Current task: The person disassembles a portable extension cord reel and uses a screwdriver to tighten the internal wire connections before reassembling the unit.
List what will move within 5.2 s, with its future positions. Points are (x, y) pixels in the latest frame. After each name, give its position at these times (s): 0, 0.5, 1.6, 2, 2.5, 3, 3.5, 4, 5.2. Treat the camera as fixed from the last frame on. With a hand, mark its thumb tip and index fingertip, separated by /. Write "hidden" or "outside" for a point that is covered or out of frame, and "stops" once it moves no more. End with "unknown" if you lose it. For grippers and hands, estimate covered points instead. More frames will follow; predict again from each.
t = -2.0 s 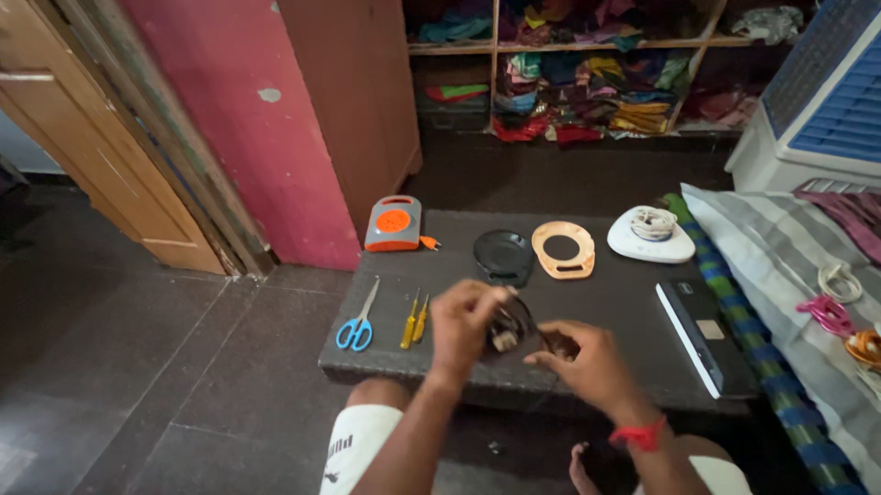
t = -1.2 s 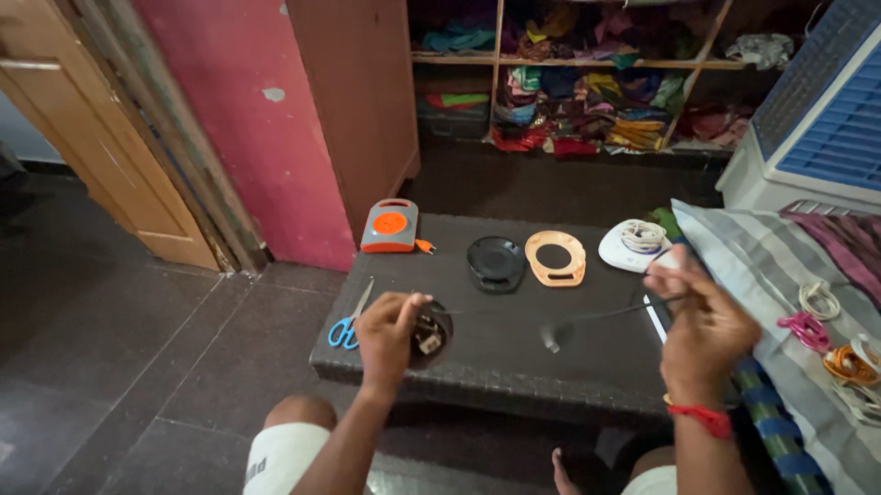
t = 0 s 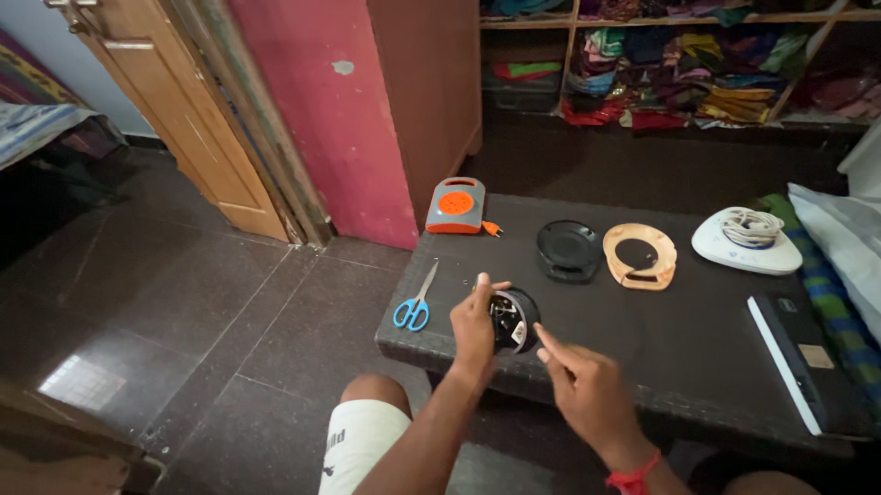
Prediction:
black reel spool with cord and sockets: (513, 320) (547, 319) (528, 316) (534, 323) (543, 342) (540, 342) (536, 328) (541, 327) (517, 336)
left hand: (483, 277)/(509, 285) (510, 304)/(533, 300) (524, 290)/(531, 275) (534, 298)/(540, 279) (559, 325)/(565, 308) (552, 329)/(559, 304) (515, 296)/(528, 288) (507, 322)/(530, 317) (470, 319)/(510, 315)
right hand: (544, 353)/(537, 324) (557, 342)/(581, 307) (737, 320)/(735, 313) (743, 335)/(751, 315) (592, 333)/(589, 304) (579, 346)/(570, 328) (567, 340)/(566, 316) (554, 344)/(571, 306) (527, 359)/(532, 327)

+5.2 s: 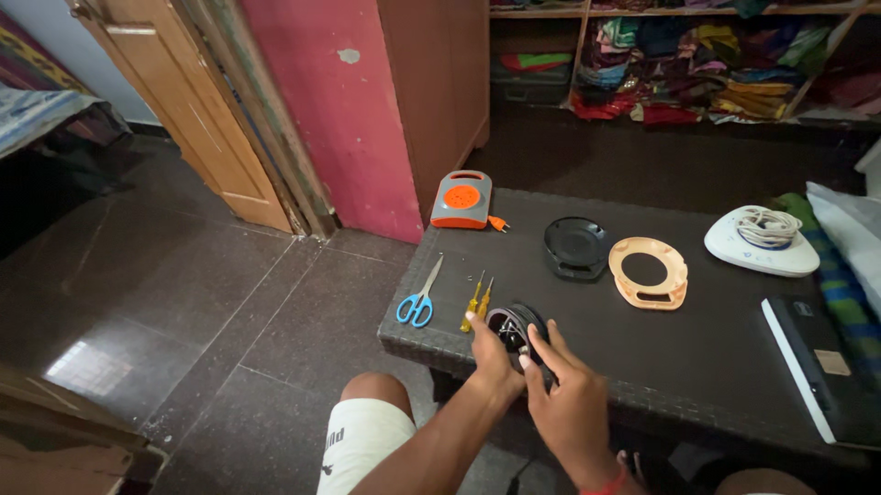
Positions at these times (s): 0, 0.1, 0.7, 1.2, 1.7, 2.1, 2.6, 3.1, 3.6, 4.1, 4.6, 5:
black reel spool with cord and sockets: (518, 336) (520, 332) (546, 333) (523, 341) (505, 321) (506, 324) (526, 317) (558, 337) (528, 339) (539, 348) (592, 310) (651, 300)
left hand: (468, 316)/(510, 312) (471, 314)/(513, 314) (564, 311)/(552, 321) (489, 294)/(512, 304) (461, 316)/(504, 312) (459, 313)/(494, 313) (491, 324)/(529, 312) (536, 299)/(555, 308) (500, 295)/(526, 312) (501, 313)/(541, 323) (539, 306)/(548, 294) (585, 313)/(586, 272)
right hand: (528, 361)/(534, 328) (529, 357)/(540, 326) (565, 343)/(563, 320) (547, 352)/(540, 327) (522, 368)/(512, 334) (536, 368)/(522, 339) (544, 335)/(557, 308) (578, 340)/(578, 312) (542, 352)/(536, 317) (550, 353)/(554, 309) (615, 320)/(617, 301) (670, 311)/(667, 299)

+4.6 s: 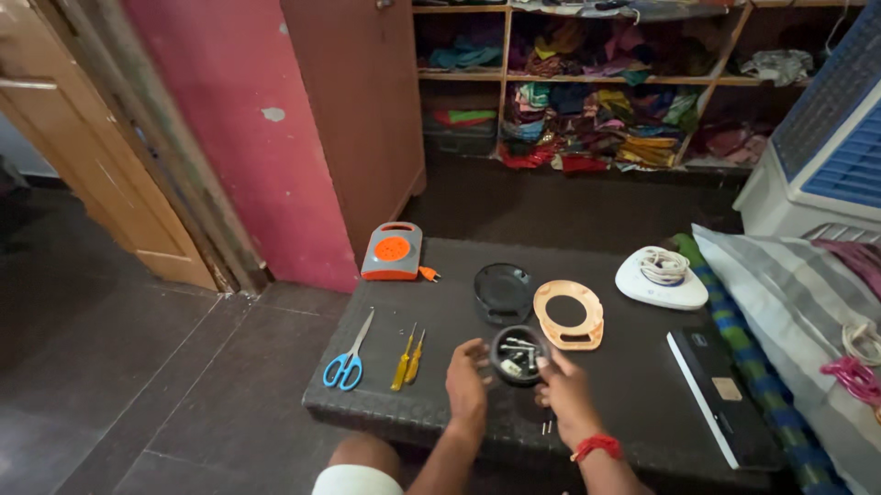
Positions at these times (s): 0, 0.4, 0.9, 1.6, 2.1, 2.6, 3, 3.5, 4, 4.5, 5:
black reel spool with cord and sockets: (519, 355) (573, 341) (546, 344) (498, 362) (496, 366) (501, 372) (506, 368) (503, 370) stops
black reel casing half: (504, 293) (504, 293) (494, 342) (505, 380) stops
left hand: (468, 354)/(478, 341) (514, 358)/(513, 317) (509, 397)/(508, 384) (451, 405)/(434, 381) (481, 429)/(469, 391) (501, 438)/(501, 428) (469, 401)/(472, 399) (459, 411)/(457, 405) (458, 406)/(450, 408) (459, 410)/(456, 413) (476, 421)/(481, 400)
right hand: (540, 364)/(542, 344) (590, 351)/(587, 339) (562, 347)/(563, 336) (508, 372)/(502, 339) (483, 401)/(474, 385) (492, 396)/(488, 388) (471, 407)/(473, 391) (507, 393)/(510, 385) (499, 396)/(504, 361) (492, 395)/(510, 352) (493, 398)/(508, 362)

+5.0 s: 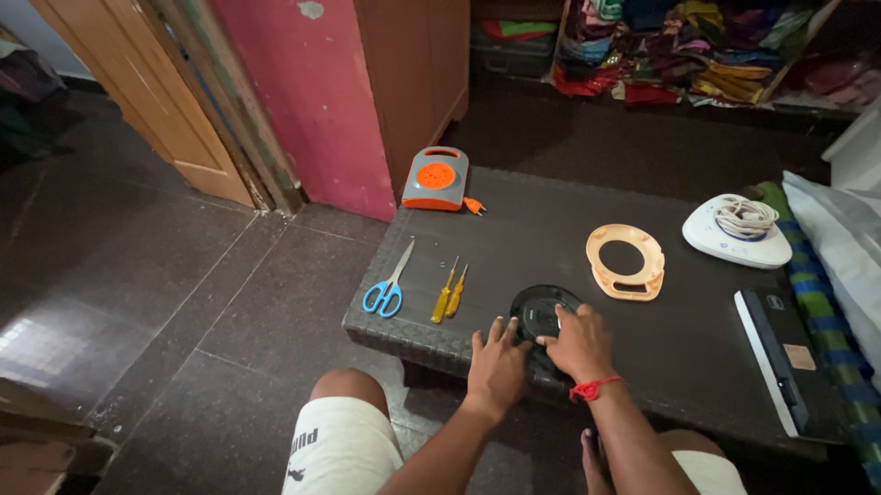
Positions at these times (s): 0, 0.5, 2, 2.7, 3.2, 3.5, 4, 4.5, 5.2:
black reel spool with cord and sockets: (545, 316) (554, 315) (565, 317) stops
peach reel casing half: (625, 261) (625, 261) (631, 259) (644, 286) (698, 340) (665, 319) (623, 303) (627, 281) (601, 300)
left hand: (520, 362)/(526, 341) (519, 370)/(528, 343) (564, 367)/(537, 342) (576, 388)/(562, 351) (522, 384)/(500, 341) (502, 403)/(508, 357) (492, 342)/(490, 334) (557, 312)/(522, 293) (551, 329)/(523, 283)
right hand: (539, 341)/(558, 305) (545, 335)/(571, 322) (616, 325)/(634, 290) (632, 352)/(635, 298) (647, 358)/(664, 347) (681, 333)/(696, 333) (672, 312)/(665, 309) (667, 305)/(655, 297) (645, 297)/(641, 298)

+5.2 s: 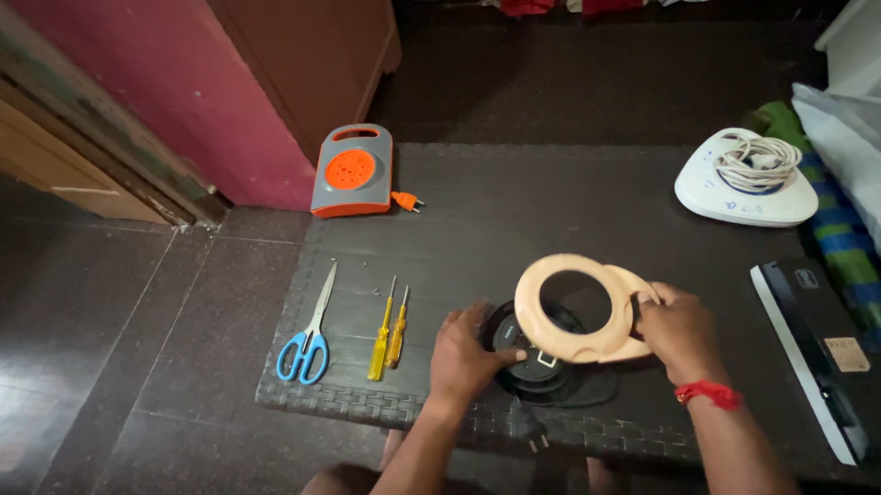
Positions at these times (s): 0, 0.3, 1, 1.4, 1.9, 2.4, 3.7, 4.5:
peach reel casing half: (582, 308) (578, 315) (554, 334) (553, 327) (545, 338) stops
left hand: (523, 357)/(482, 300) (499, 322)/(481, 303) (481, 309)/(487, 333) (497, 324)/(489, 325) (493, 326)/(476, 340) (496, 327)/(475, 335) (519, 339)/(486, 315) (524, 346)/(485, 319)
right hand: (639, 293)/(634, 292) (633, 299)/(635, 294) (608, 320)/(610, 317) (608, 317)/(609, 312) (597, 335)/(603, 319) (591, 323)/(600, 326) (589, 326)/(608, 354) (592, 323)/(608, 348)

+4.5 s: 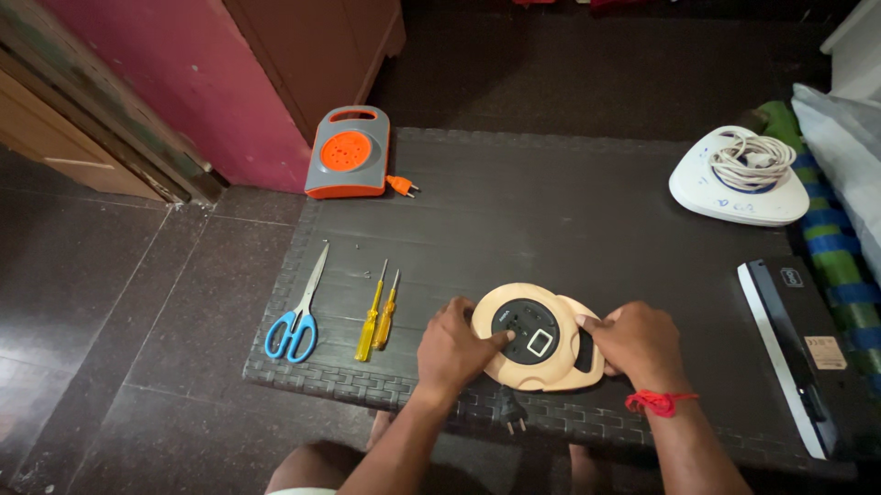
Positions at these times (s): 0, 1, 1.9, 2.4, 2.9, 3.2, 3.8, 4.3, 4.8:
black reel spool with cord and sockets: (526, 331) (516, 312) hidden hidden hidden hidden hidden hidden hidden
black reel casing half: hidden (532, 319) (544, 324) (542, 334) (545, 334) (538, 331) stops
peach reel casing half: (534, 337) (526, 312) (552, 280) (536, 284) (548, 311) (506, 354) (502, 330) (499, 310) (498, 311)
left hand: (510, 339)/(471, 311) (482, 304)/(485, 297) (591, 404)/(590, 372) (493, 314)/(476, 285) (486, 318)/(503, 322) (479, 323)/(502, 323) (481, 311)/(500, 328) (482, 312)/(500, 325) (499, 323)/(501, 331)
right hand: (580, 317)/(595, 343) (596, 303)/(589, 297) (574, 304)/(591, 310) (567, 305)/(566, 282) (532, 399)/(524, 286) (525, 394)/(519, 283) (522, 398)/(520, 288) stops

